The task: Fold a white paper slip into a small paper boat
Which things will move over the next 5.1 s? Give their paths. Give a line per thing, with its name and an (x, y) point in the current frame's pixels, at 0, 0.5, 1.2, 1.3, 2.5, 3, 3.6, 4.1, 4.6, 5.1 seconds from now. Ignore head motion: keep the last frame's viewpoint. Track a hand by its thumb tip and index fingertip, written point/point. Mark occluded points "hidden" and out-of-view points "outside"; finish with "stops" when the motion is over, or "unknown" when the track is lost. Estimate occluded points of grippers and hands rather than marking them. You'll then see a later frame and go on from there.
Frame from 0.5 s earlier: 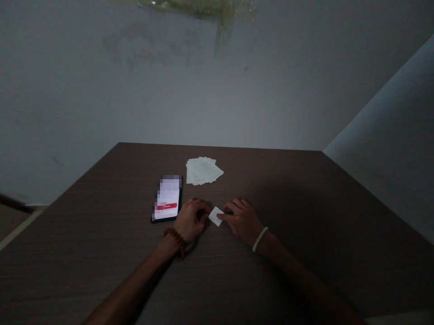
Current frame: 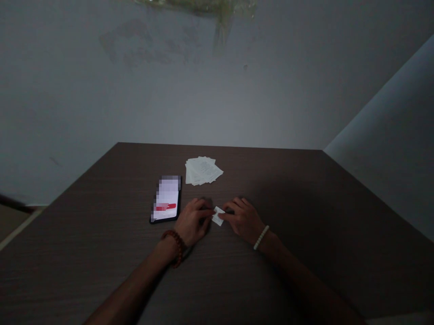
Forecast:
left hand: (211, 216)/(217, 214) (211, 226)/(215, 227) (211, 224)/(217, 225) (212, 224)/(217, 225) (212, 224)/(215, 225) (206, 227)/(213, 227) (207, 225)/(214, 225) (208, 224)/(215, 222) (209, 223)/(219, 217) (210, 225)/(218, 221)
right hand: (226, 217)/(219, 217) (228, 215)/(218, 213) (231, 220)/(215, 216) (232, 221)/(213, 216) (231, 221)/(216, 218) (223, 216)/(221, 216) (220, 213)/(221, 215) (220, 217)/(220, 216) (223, 222)/(219, 216) (228, 214)/(223, 208)

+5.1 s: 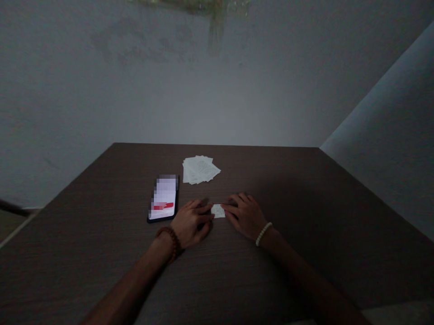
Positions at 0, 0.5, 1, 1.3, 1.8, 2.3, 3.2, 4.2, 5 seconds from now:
left hand: (209, 224)/(216, 220) (213, 215)/(216, 205) (212, 214)/(213, 207) (213, 211)/(214, 214) (208, 215)/(212, 216) (214, 215)/(213, 218) (210, 212)/(213, 214) (206, 217)/(212, 219) (210, 223)/(210, 224)
right hand: (226, 212)/(221, 207) (220, 214)/(220, 210) (222, 211)/(222, 207) (220, 211)/(220, 211) (224, 213)/(220, 215) (222, 215)/(223, 215) (220, 214)/(222, 213) (225, 215)/(223, 217) (220, 216)/(223, 216)

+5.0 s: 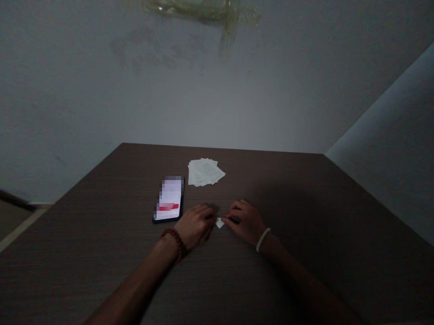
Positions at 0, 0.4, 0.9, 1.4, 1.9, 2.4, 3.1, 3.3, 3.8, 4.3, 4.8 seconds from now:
left hand: (213, 225)/(214, 226) (217, 225)/(217, 223) (215, 225)/(217, 227) (219, 229)/(217, 229) (219, 225)/(219, 223) (221, 221)/(221, 220) (220, 218)/(220, 223) (218, 216)/(218, 218) (218, 217)/(218, 223) (217, 216)/(218, 221) (215, 214)/(215, 220)

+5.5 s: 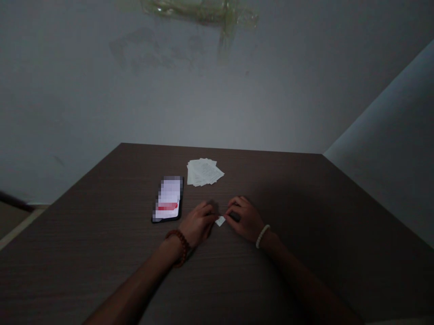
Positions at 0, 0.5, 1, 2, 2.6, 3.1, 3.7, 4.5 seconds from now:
left hand: (214, 220)/(220, 223) (214, 224)/(217, 225) (220, 223)/(218, 227) (217, 220)/(216, 223) (213, 223)/(212, 226) stops
right hand: (226, 216)/(227, 217) (229, 223)/(219, 219) (236, 224)/(229, 224) (222, 220)/(220, 221) (221, 224)/(220, 221) (222, 226)/(219, 221) (223, 233)/(217, 227) (226, 227)/(220, 221)

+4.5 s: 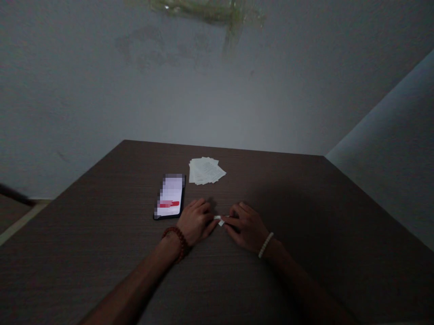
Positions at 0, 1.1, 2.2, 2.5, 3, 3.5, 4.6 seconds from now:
left hand: (218, 219)/(211, 224) (219, 220)/(212, 220) (220, 221)/(218, 224) (219, 220)/(216, 225) (217, 212)/(217, 212) stops
right hand: (226, 226)/(220, 220) (227, 220)/(227, 216) (223, 219)/(226, 221) stops

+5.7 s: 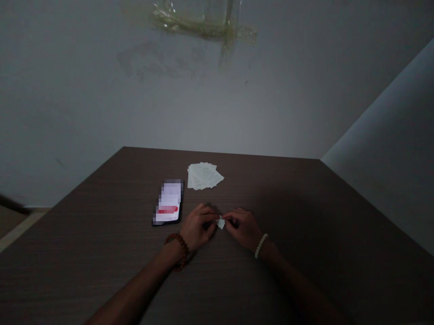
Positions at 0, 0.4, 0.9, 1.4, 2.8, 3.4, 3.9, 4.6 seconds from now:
left hand: (215, 224)/(222, 220) (214, 224)/(221, 223) (216, 227)/(220, 228) (217, 226)/(220, 218) (220, 220)/(217, 230) (222, 220)/(219, 227) (220, 222)/(218, 231) (217, 217)/(211, 229)

